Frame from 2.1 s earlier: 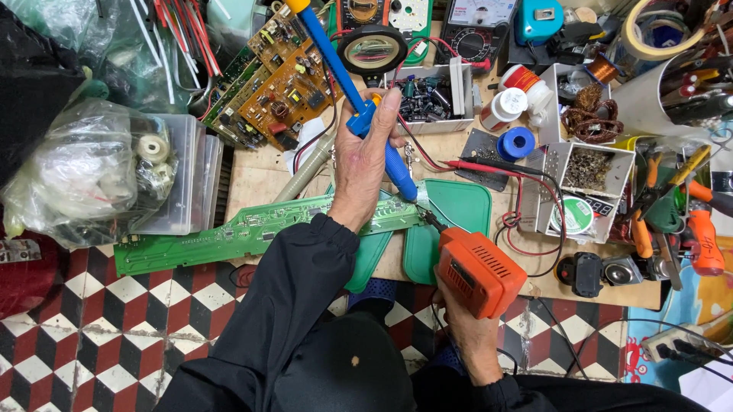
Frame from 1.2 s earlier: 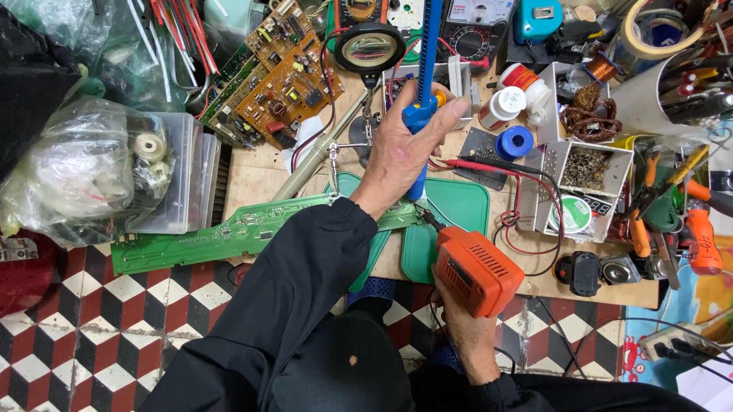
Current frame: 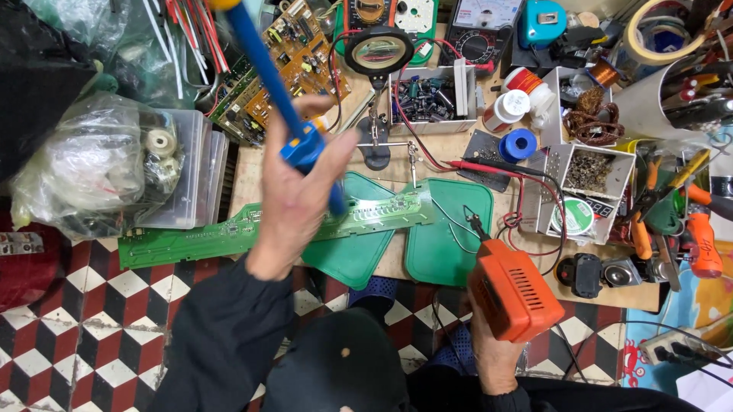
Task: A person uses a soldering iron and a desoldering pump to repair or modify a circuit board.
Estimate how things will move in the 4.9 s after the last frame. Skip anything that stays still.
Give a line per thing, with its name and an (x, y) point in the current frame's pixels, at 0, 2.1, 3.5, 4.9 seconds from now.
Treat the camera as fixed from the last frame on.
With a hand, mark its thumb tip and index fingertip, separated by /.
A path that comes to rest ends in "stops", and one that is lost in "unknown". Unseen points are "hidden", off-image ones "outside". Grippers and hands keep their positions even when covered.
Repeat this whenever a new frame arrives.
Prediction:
blue desoldering pump with yellow cap: (302, 147) (288, 245) (276, 148) (278, 153)
orange soldering gun: (512, 290) (473, 279) stops
left hand: (354, 143)/(330, 102) (178, 185)/(256, 197) (259, 93)/(301, 120) (240, 93)/(286, 114)
right hand: (472, 294)/(495, 267) outside (304, 191)/(249, 125) (340, 194)/(282, 157)

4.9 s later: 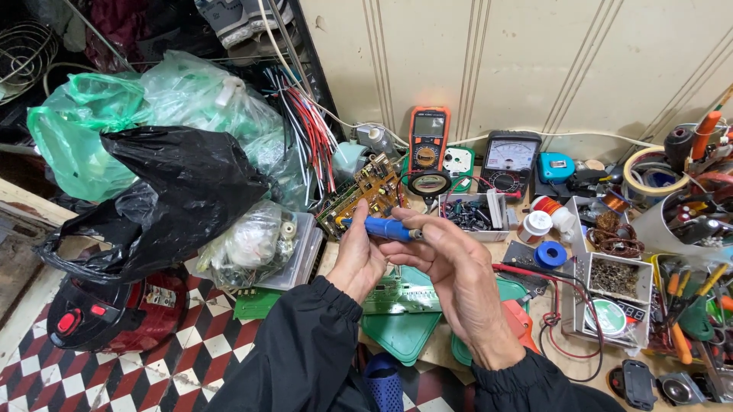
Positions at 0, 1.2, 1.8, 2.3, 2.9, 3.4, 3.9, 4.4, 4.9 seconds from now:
blue desoldering pump with yellow cap: (385, 229) (457, 243) (463, 304) (464, 312) (467, 292) (483, 279) (476, 266) (392, 206) (404, 209)
left hand: (358, 201)/(381, 214) (451, 267)/(456, 225) (449, 303)/(429, 293) (450, 322)/(450, 302) (449, 295)/(450, 275) (466, 297)/(460, 271) (491, 285)/(469, 275) (378, 182)/(404, 198) (387, 188)/(430, 204)
right hand: (430, 233)/(402, 219) (625, 212)/(584, 204) (548, 283)/(515, 288) (508, 266)/(475, 296) (575, 242)/(522, 267) (621, 240)/(596, 241) (619, 243)/(594, 224) (445, 330)/(443, 273) (414, 340)/(410, 300)

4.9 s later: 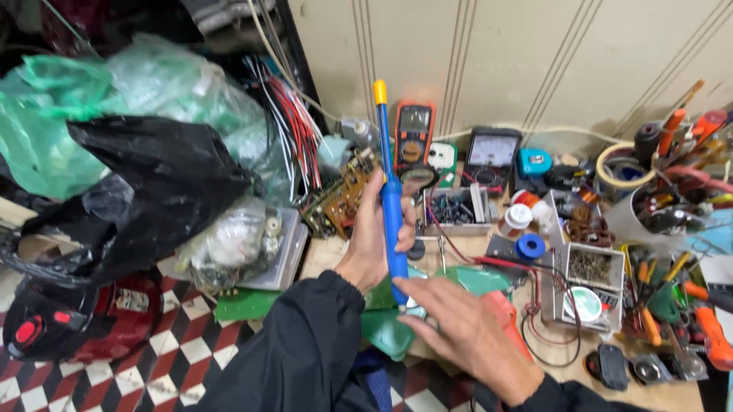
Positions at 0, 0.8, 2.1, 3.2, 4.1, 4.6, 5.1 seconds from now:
blue desoldering pump with yellow cap: (392, 195) (400, 197) (412, 193) (428, 301) (406, 212) (404, 209) (406, 206)
left hand: (375, 173)/(417, 190) (379, 173)/(425, 192) (411, 189)/(435, 204) (428, 312)/(428, 297) (415, 207)/(422, 220) (409, 203)/(421, 210) (421, 211)/(426, 202)
right hand: (403, 321)/(399, 281) (393, 326)/(390, 290) (392, 322)/(390, 294) (479, 249)/(439, 263) (417, 305)/(427, 246) (387, 326)/(391, 276) (384, 319)/(392, 282)

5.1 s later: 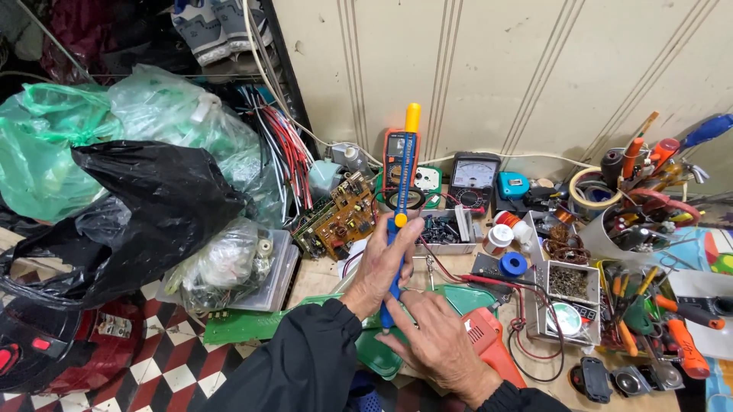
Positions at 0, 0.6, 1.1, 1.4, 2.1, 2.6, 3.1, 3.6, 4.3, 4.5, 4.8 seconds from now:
blue desoldering pump with yellow cap: (400, 223) (401, 225) (402, 229) (402, 229) (401, 229) (392, 229) (420, 252) (421, 300) (408, 325) stops
left hand: (415, 227)/(418, 220) (408, 223)/(417, 223) (408, 223)/(420, 227) (408, 223)/(420, 228) (406, 223)/(418, 227) (384, 217)/(402, 224) (425, 268)/(422, 238) (406, 320)/(397, 296) (396, 337)/(392, 328) (394, 334)/(391, 320) (397, 336)/(391, 319)
right hand: (380, 334)/(388, 297) (379, 335)/(389, 299) (378, 336)/(388, 299) (377, 336)/(388, 300) (376, 337)/(386, 299) (377, 338)/(387, 286) (512, 243)/(517, 234) (511, 264)/(501, 268) (438, 274)/(416, 309) (434, 274)/(418, 307) (453, 263)/(430, 300)

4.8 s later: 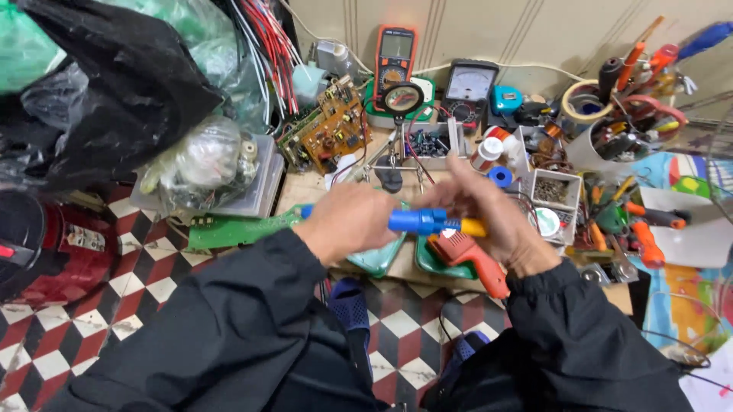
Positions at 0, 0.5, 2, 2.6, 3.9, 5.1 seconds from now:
blue desoldering pump with yellow cap: (396, 220) (314, 170) (339, 201) (336, 184) (380, 144) (369, 148)
orange soldering gun: (464, 252) (463, 243) (590, 209) (586, 252) (469, 280) (464, 274)
left hand: (387, 234)/(381, 220) (332, 191)/(325, 188) (354, 191)/(356, 192) (357, 176)/(351, 170) (404, 142)/(389, 131) (388, 148)/(377, 134)
right hand: (452, 154)/(424, 196) (476, 248)/(495, 232) (557, 228)/(561, 237) (541, 264)/(602, 243) (437, 301)/(453, 294) (435, 280)/(448, 257)

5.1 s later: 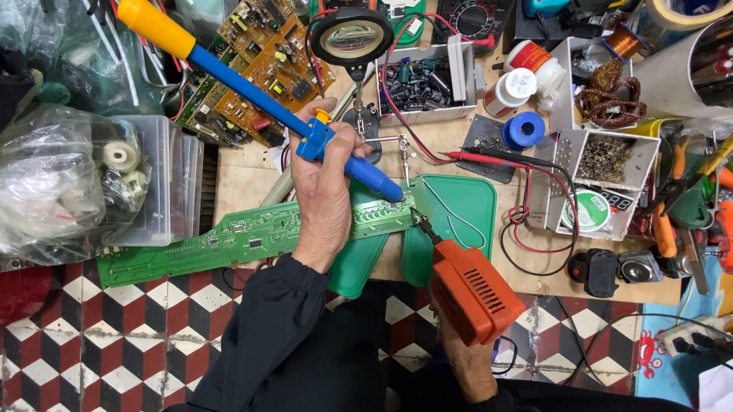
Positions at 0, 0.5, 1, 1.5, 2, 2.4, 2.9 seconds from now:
right hand: (434, 293)/(454, 264) (437, 293)/(454, 265) (437, 288)/(455, 261) (435, 291)/(446, 270) (437, 299)/(441, 288) (430, 291)/(453, 261) (435, 300)/(438, 290)

